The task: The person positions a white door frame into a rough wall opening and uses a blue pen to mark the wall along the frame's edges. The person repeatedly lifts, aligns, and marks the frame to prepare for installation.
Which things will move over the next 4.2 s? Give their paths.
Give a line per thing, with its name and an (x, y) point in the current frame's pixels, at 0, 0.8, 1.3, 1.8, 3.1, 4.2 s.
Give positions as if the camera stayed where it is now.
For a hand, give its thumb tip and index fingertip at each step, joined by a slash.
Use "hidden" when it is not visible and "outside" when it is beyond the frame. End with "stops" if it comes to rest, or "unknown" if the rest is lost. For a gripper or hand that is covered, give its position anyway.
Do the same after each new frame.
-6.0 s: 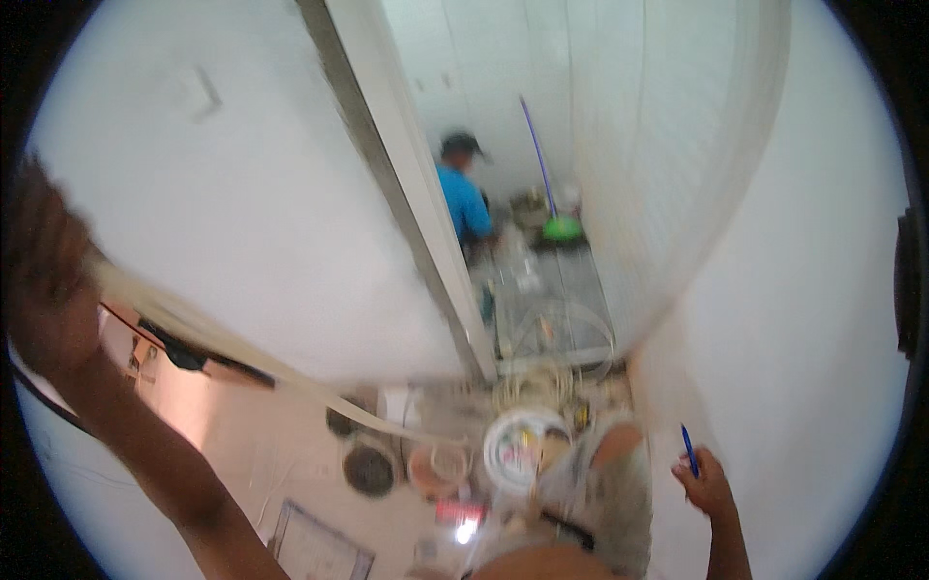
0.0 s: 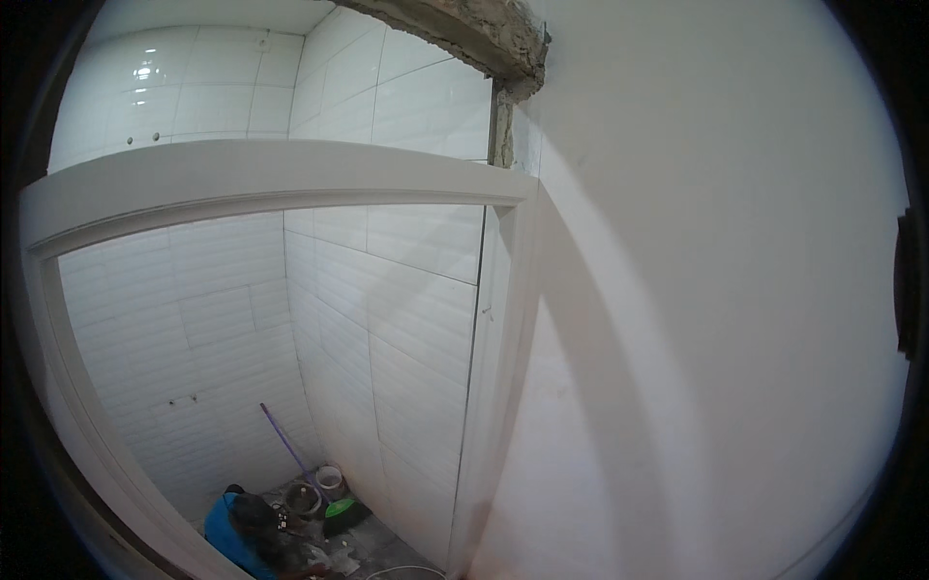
blue pen: hidden hidden (458, 527) (426, 479) (345, 330) (517, 218)
clear yellowish water-level hose: hidden hidden (132, 554) (129, 517) (277, 533) (518, 424)
right hand: (522, 577)/outside outside (440, 550)/(449, 546) (383, 512)/(374, 504) (280, 350)/(264, 365) (516, 229)/(519, 218)

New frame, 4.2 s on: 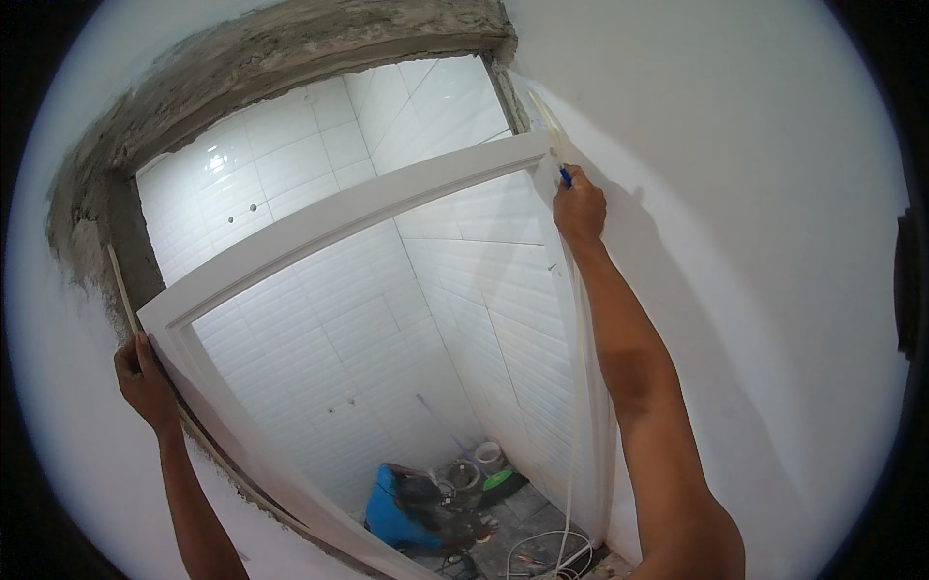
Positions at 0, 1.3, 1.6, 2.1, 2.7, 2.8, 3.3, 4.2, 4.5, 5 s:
blue pen: (562, 170) (547, 153) (570, 153) (576, 148) (580, 145) (581, 145) (582, 145) (585, 142) (580, 151) (560, 153)
clear yellowish water-level hose: (573, 377) (586, 381) (574, 345) (253, 468) (270, 450) (268, 450) (267, 448) (309, 462) (268, 443) (576, 347)
left hand: (137, 337)/(135, 339) (148, 363)/(142, 346) (161, 367)/(151, 348) (167, 346)/(156, 332) (172, 324)/(164, 320) (171, 324)/(164, 322) (170, 327)/(163, 325) (179, 324)/(174, 319) (176, 332)/(172, 326) (165, 336)/(159, 330)
right hand: (563, 181)/(564, 169) (566, 166)/(563, 167) (569, 157)/(571, 146) (580, 152)/(583, 143) (583, 153)/(588, 143) (584, 154)/(589, 143) (585, 154)/(592, 145) (585, 148)/(591, 142) (580, 151)/(585, 142) (570, 160)/(569, 157)

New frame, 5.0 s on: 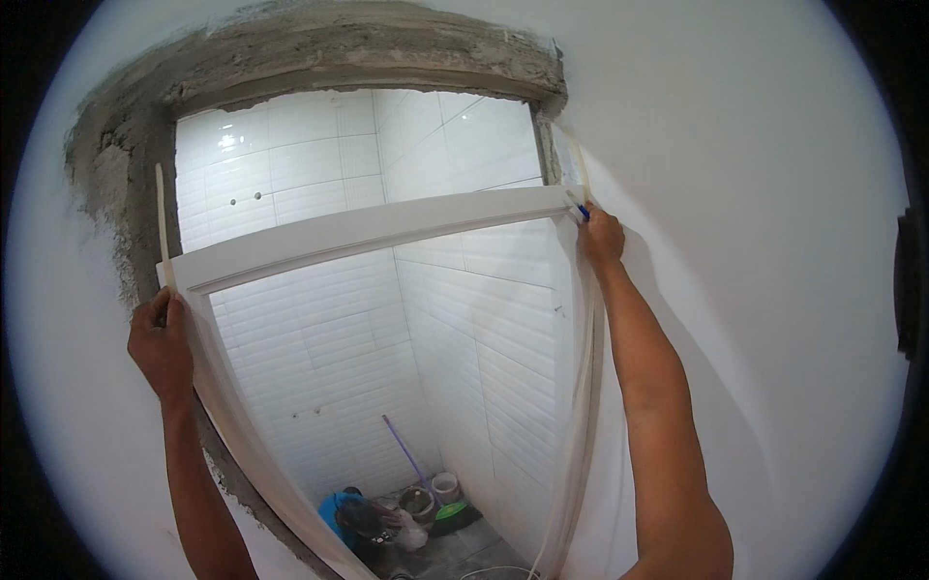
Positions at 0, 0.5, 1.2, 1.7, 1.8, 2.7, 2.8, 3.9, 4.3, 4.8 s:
blue pen: (579, 207) (574, 201) (574, 196) (574, 198) (574, 198) (573, 198) (572, 198) (590, 195) (595, 191) (595, 199)
clear yellowish water-level hose: (584, 377) (580, 391) (575, 395) (578, 393) (577, 393) (580, 383) (579, 383) (292, 464) (317, 481) (286, 458)
left hand: (169, 301)/(162, 292) (162, 300)/(154, 292) (160, 300)/(152, 292) (160, 301)/(151, 293) (159, 300)/(151, 292) (160, 301)/(153, 294) (159, 301)/(152, 294) (194, 291)/(187, 284) (198, 286)/(194, 280) (192, 296)/(190, 287)
right hand: (588, 215)/(585, 212) (585, 211)/(583, 206) (587, 205)/(582, 197) (585, 204)/(582, 201) (585, 205)/(582, 201) (584, 212)/(583, 202) (584, 211)/(583, 201) (593, 199)/(597, 185) (599, 196)/(600, 183) (591, 198)/(591, 191)

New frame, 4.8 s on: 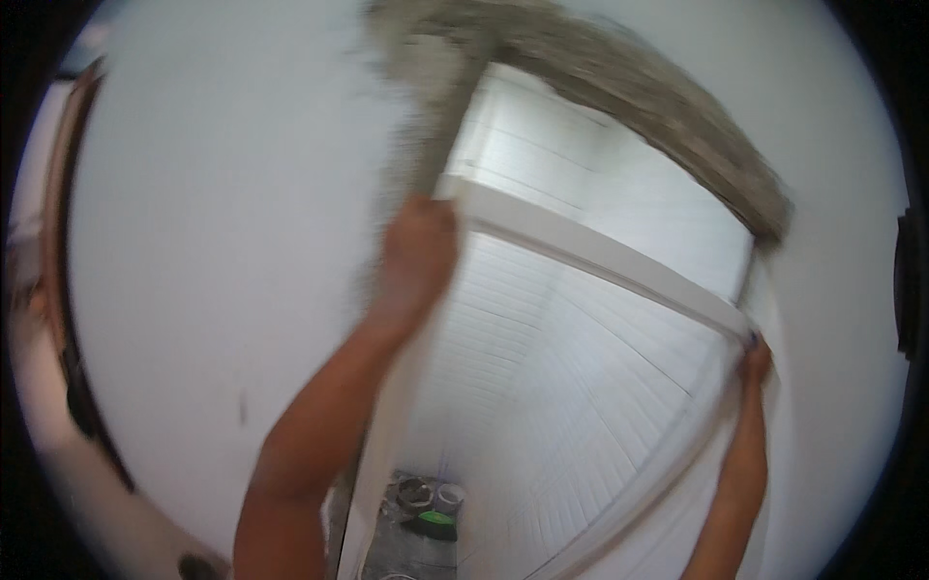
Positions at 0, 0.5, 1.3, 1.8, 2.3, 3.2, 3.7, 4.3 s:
blue pen: (752, 339) (735, 332) (741, 329) (742, 323) (758, 313) (740, 329) stops
clear yellowish water-level hose: (399, 399) (676, 481) stops
left hand: (445, 219)/(446, 210) (415, 207)/(414, 192) (410, 203)/(405, 189) (409, 203)/(401, 189) (405, 198)/(395, 183) (401, 195)/(392, 181) (396, 195)/(391, 181) (408, 200)/(405, 191)

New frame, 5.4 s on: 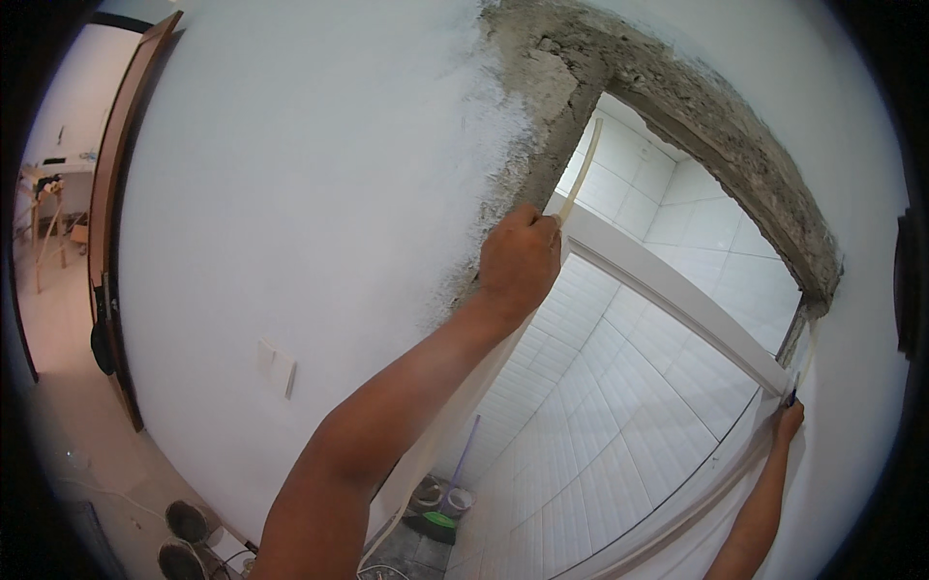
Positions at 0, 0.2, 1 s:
blue pen: (793, 394) (792, 394) (773, 388)
clear yellowish water-level hose: (457, 420) (451, 421) (690, 524)
left hand: (557, 234)/(555, 223) (554, 235)/(553, 223) (507, 214)/(506, 202)
right hand: (790, 400)/(791, 398) (788, 404)/(789, 400) (771, 405)/(777, 396)

